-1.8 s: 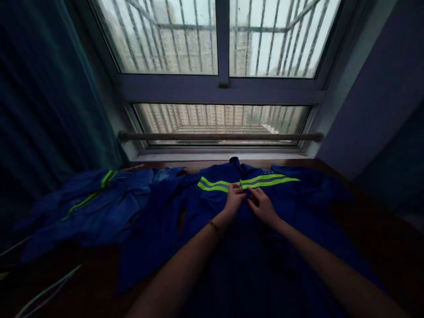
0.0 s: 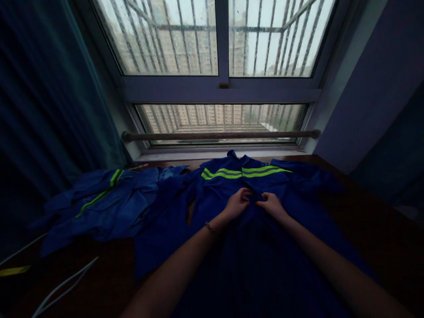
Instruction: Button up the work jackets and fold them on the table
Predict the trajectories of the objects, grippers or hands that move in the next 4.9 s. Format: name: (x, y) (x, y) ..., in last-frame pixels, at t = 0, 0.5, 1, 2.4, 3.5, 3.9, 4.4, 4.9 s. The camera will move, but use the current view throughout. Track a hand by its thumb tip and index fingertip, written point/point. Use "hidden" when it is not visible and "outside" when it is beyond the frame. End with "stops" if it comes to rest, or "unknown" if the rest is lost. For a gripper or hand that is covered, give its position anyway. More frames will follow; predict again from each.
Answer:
left hand: (249, 204)/(252, 193) (247, 204)/(249, 201) (253, 202)/(249, 200) (248, 198)/(244, 196) (251, 200)/(242, 193) (248, 202)/(247, 194) (244, 193)/(246, 187) (252, 191)/(246, 177)
right hand: (258, 203)/(259, 202) (258, 206)/(254, 206) (259, 200)/(251, 198) (252, 204)/(249, 200) (253, 200)/(252, 196) (251, 202)/(249, 196) (256, 236)/(254, 223) (260, 201)/(259, 200)

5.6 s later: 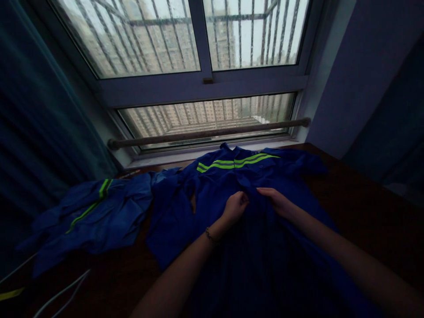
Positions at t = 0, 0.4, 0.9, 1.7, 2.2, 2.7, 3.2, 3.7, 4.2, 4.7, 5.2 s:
left hand: (248, 202)/(249, 202) (248, 204)/(245, 203) (249, 205)/(246, 200) (247, 202)/(246, 198) (251, 207)/(248, 202) (254, 206)/(248, 205) (249, 202)/(244, 198) (252, 198)/(244, 195) (246, 200)/(240, 194) (251, 204)/(243, 195) (242, 197)/(241, 189)
right hand: (257, 191)/(253, 193) (255, 200)/(255, 196) (252, 201)/(252, 197) (254, 199)/(250, 200) (253, 202)/(251, 203) (253, 203)/(250, 205) (250, 205)/(247, 205) (250, 202)/(251, 201) (251, 199)/(249, 197) (253, 198)/(255, 202) (249, 207)/(252, 206)

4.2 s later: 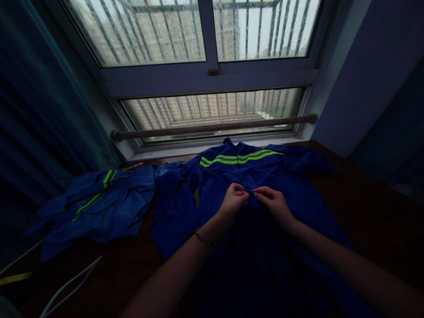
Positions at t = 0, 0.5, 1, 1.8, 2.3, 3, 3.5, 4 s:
left hand: (250, 195)/(244, 189) (255, 199)/(247, 190) (245, 192)/(244, 184) (246, 200)/(247, 190) (249, 212)/(253, 207) (255, 208)/(250, 207) (257, 215)/(252, 210) (253, 209)/(246, 206)
right hand: (256, 194)/(253, 192) (257, 193)/(259, 197) (254, 202)/(256, 201) (265, 197)/(262, 195) (258, 206)/(259, 205) (258, 206)/(258, 202) (263, 200)/(265, 200) (262, 210)/(256, 214)

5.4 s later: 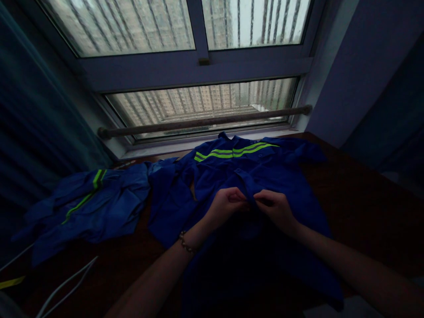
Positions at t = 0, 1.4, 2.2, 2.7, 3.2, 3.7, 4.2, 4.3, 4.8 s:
left hand: (251, 205)/(247, 202) (247, 208)/(242, 197) (248, 198)/(241, 191) (252, 208)/(240, 182) (245, 200)/(236, 189) (249, 215)/(250, 210) (254, 211)/(250, 210) (255, 208)/(249, 207) (248, 224)/(252, 219)
right hand: (254, 202)/(253, 202) (249, 205)/(252, 205) (256, 192)/(258, 197) (246, 220)/(252, 205) (268, 179)/(269, 179) (266, 180)/(265, 182) (262, 187)/(259, 192) (260, 191)/(258, 197) (255, 209)/(258, 215)

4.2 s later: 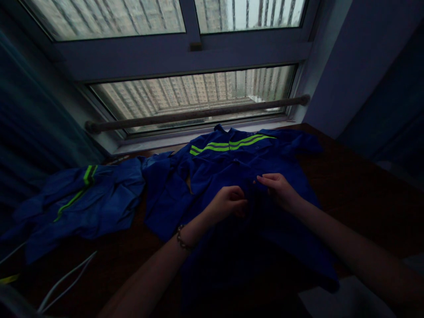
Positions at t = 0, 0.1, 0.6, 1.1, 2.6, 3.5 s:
left hand: (250, 203)/(246, 202) (251, 200)/(245, 199) (244, 215)/(248, 211) (246, 202)/(242, 200) (240, 197)/(238, 194) (248, 197)/(242, 189)
right hand: (258, 179)/(255, 184) (256, 183)/(254, 189) (251, 200)/(254, 207) (252, 189)/(255, 203) (246, 203)/(251, 198) (250, 189)/(255, 197)

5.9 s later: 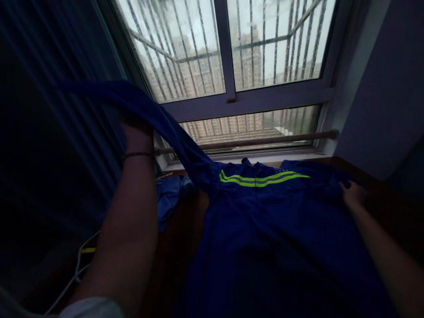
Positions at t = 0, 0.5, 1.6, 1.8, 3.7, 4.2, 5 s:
dark blue work jacket with neon stripes: (266, 240) (266, 237) (254, 236) (254, 238) (252, 237) (247, 239) (246, 237)
right hand: (342, 179)/(341, 180) (345, 174)/(350, 170) (291, 175)/(293, 179) (294, 186)/(299, 187) unknown

